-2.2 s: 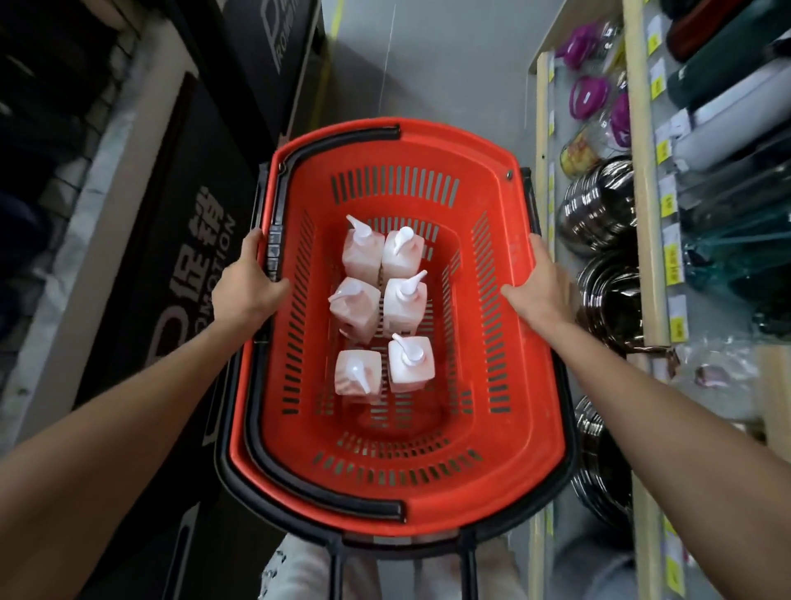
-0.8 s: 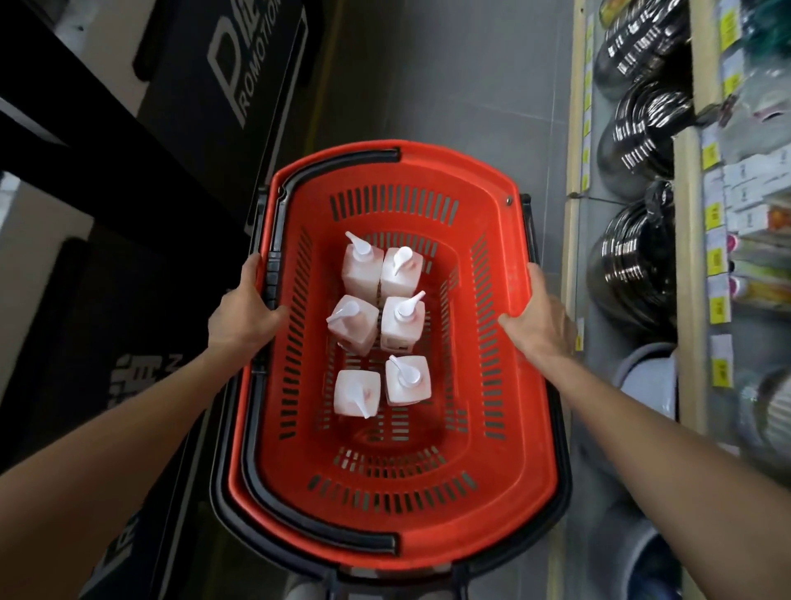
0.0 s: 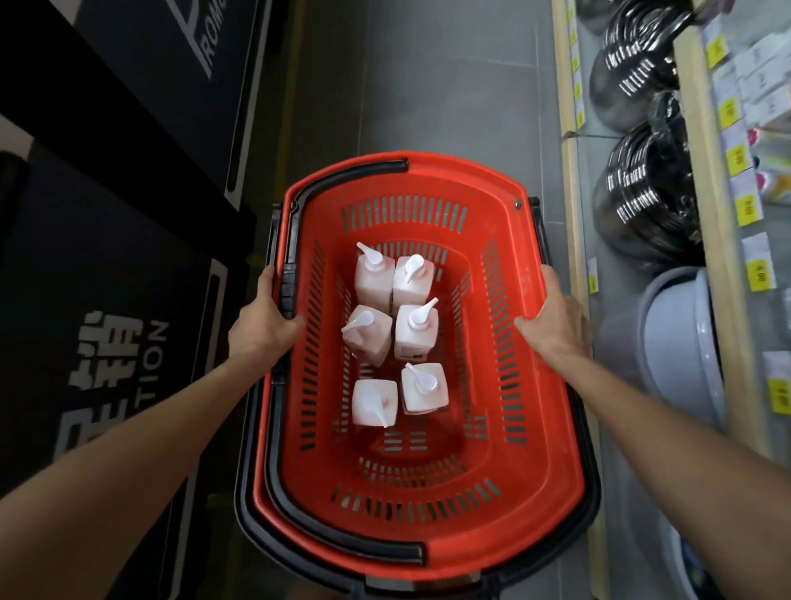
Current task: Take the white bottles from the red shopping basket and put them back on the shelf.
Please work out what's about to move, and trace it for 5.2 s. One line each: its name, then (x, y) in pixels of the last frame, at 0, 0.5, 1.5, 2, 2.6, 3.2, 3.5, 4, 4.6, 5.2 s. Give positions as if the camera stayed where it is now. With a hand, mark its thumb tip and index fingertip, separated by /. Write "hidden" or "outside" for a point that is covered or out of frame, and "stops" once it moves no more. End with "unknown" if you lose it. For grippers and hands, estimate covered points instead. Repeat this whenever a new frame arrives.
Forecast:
red shopping basket: (418, 369) (427, 334) (426, 275) (429, 281) stops
white pump bottle: (374, 403) (374, 403) (374, 403) (374, 403) (392, 323) (396, 312) (393, 299) (428, 232) hidden hidden
white pump bottle: (424, 387) (424, 387) (424, 387) (424, 387) (425, 314) (425, 306) (438, 302) (537, 261) hidden hidden
left hand: (306, 309)/(268, 263) (331, 283)/(290, 238) (343, 257)/(299, 218) (384, 349)/(379, 298) (380, 352)/(373, 308) (400, 338)/(382, 310) (407, 328)/(373, 299) (420, 289)/(393, 238) (410, 306)/(260, 171) unknown
right hand: (518, 314)/(544, 266) (527, 291)/(551, 249) (510, 265)/(542, 223) (454, 332)/(459, 288) (432, 344)/(430, 296) (423, 334)/(428, 305) (438, 328)/(450, 293) (503, 297)/(526, 235) (622, 299)/(632, 124) unknown

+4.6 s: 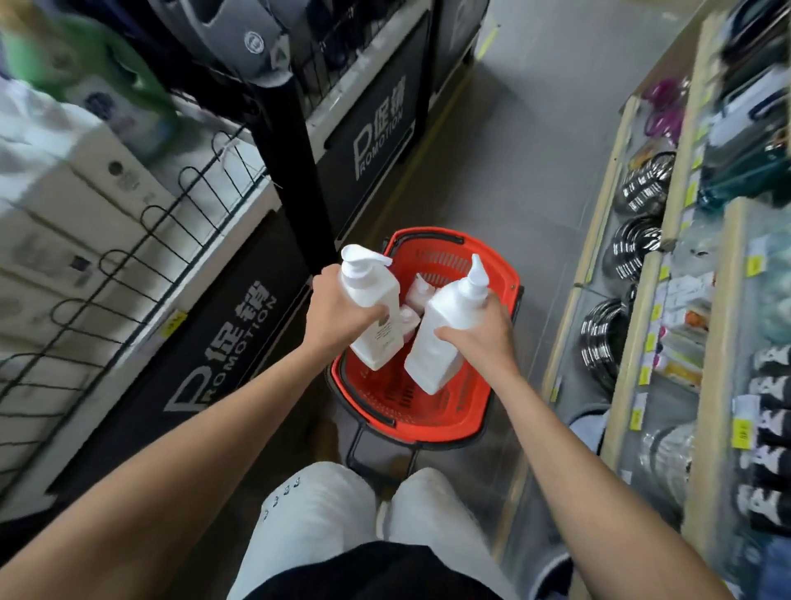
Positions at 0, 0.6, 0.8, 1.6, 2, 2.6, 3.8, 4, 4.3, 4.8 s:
white pump bottle: (372, 312) (215, 262) (103, 252) outside outside outside outside stops
white pump bottle: (445, 332) (352, 249) (280, 234) (69, 234) (78, 248) (88, 250) (43, 239) (1, 218) outside outside
left hand: (386, 312)/(370, 278) (221, 242)/(184, 231) (100, 224)/(53, 213) outside outside outside (53, 242)/outside outside outside outside
right hand: (433, 331)/(466, 295) (340, 255)/(361, 199) (257, 240)/(279, 178) (10, 241)/(41, 175) (24, 255)/(53, 194) (37, 260)/(58, 197) outside/(8, 165) outside outside outside

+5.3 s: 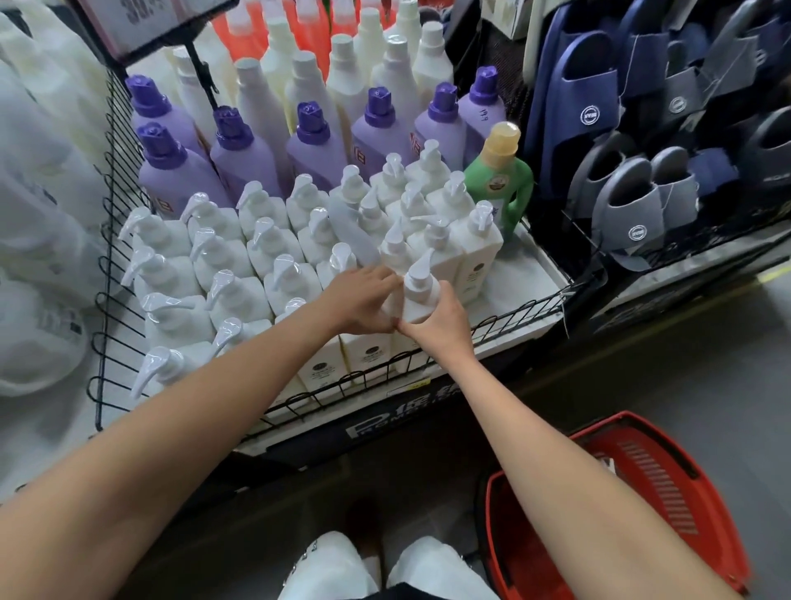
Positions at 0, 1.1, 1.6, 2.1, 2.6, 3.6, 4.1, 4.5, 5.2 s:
white pump bottle: (548, 489) (548, 489) (548, 489) (548, 489) (548, 489) (575, 504) (640, 478) (676, 407) (511, 255)
white pump bottle: (568, 524) (568, 524) (568, 524) (568, 524) (568, 524) (584, 544) (663, 532) (670, 437) (560, 321)
left hand: (403, 322)/(403, 280) (521, 383)/(531, 347) (670, 498)/(661, 457) (696, 539)/(676, 495) (577, 520)/(564, 486) (598, 519)/(586, 483) (695, 498)/(645, 456) (724, 431)/(691, 377) (548, 253)/(471, 224)
right hand: (392, 321)/(426, 292) (546, 396)/(568, 375) (726, 524)/(740, 513) (731, 556)/(730, 542) (600, 545)/(614, 553) (602, 538)/(617, 529) (715, 540)/(735, 521) (738, 461)/(741, 422) (604, 342)/(621, 297)

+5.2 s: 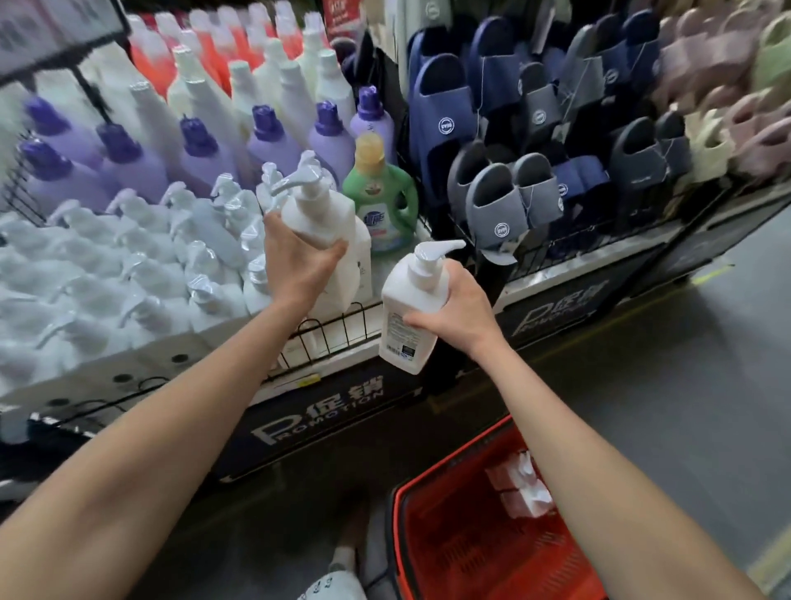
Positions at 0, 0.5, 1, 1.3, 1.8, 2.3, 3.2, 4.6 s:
white pump bottle: (321, 241) (312, 258) (330, 277) (331, 275) (332, 282) (323, 288) stops
white pump bottle: (414, 309) (409, 331) (415, 317) (418, 315) (397, 302) (395, 259) (370, 227) (367, 271)
left hand: (350, 237)/(287, 215) (341, 249)/(274, 248) (354, 280)/(292, 284) (354, 283)/(296, 281) (348, 274)/(345, 250) (347, 284)/(334, 260) (381, 255)/(367, 202) (370, 277)/(347, 253)
right hand: (403, 316)/(428, 277) (399, 334)/(421, 297) (405, 322)/(426, 286) (407, 318)/(428, 285) (387, 304)/(409, 268) (383, 256)/(405, 226) (370, 248)/(363, 189) (368, 285)/(365, 247)

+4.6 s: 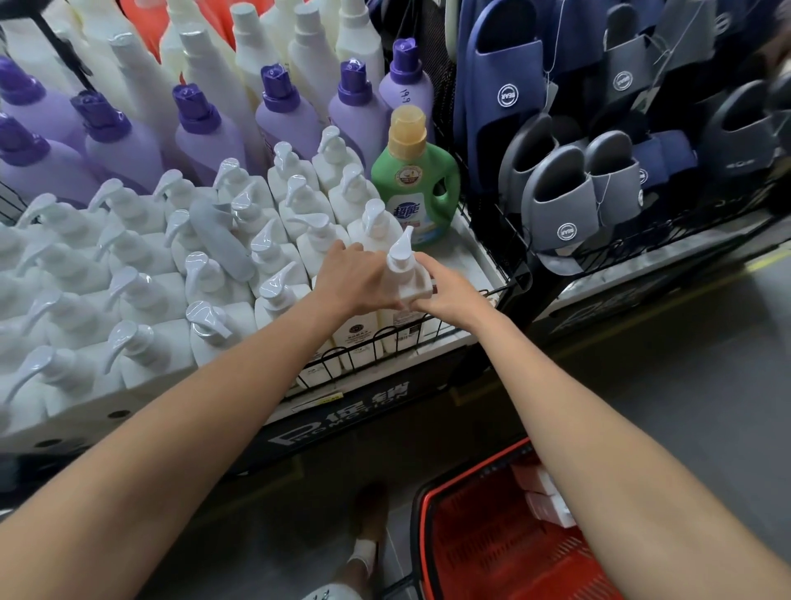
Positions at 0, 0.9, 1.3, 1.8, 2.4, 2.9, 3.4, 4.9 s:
white pump bottle: (534, 476) (534, 476) (534, 476) (534, 476) (561, 457) (561, 467) (556, 478) (538, 214)
white pump bottle: (550, 508) (550, 508) (550, 508) (550, 508) (571, 489) (575, 499) (566, 516) (586, 270)
left hand: (410, 299)/(380, 265) (585, 462)/(576, 421) (624, 533)/(619, 497) (575, 488)/(571, 458) (564, 470)/(577, 454) (569, 480)/(581, 467) (573, 491)/(573, 460) (570, 211)/(515, 167)
right hand: (406, 308)/(403, 257) (631, 471)/(637, 450) (671, 562)/(675, 552) (594, 514)/(609, 514) (569, 483)/(603, 486) (577, 494)/(596, 493) (581, 512)/(610, 514) (631, 268)/(683, 235)

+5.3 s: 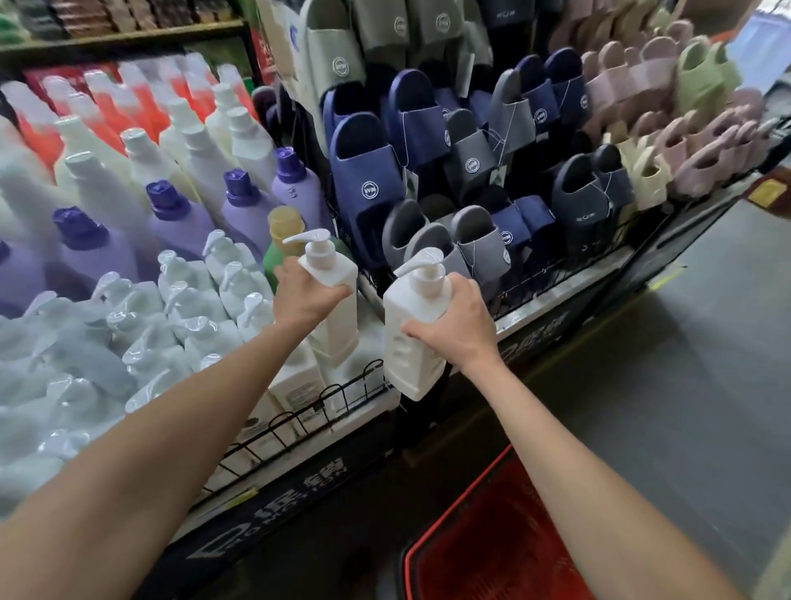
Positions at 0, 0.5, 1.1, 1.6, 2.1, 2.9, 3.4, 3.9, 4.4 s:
white pump bottle: (329, 301) (332, 316) (344, 334) (336, 319) (317, 304) (281, 290) stops
white pump bottle: (417, 328) (411, 301) (408, 301) (402, 292) (380, 273) (360, 284) (342, 305) (340, 330) (330, 331)
left hand: (353, 289)/(319, 275) (353, 298)/(301, 290) (360, 345)/(341, 288) (344, 327)/(316, 291) (324, 317)/(293, 283) (359, 295)/(347, 244) (346, 336)/(329, 282) (329, 351)/(315, 321) (319, 347)/(303, 329)
right hand: (401, 324)/(438, 294) (398, 301)/(433, 273) (394, 302)/(429, 271) (390, 292)/(425, 265) (370, 275)/(405, 245) (345, 281)/(381, 252) (314, 316)/(361, 292) (317, 347)/(363, 325) (311, 344)/(353, 325)

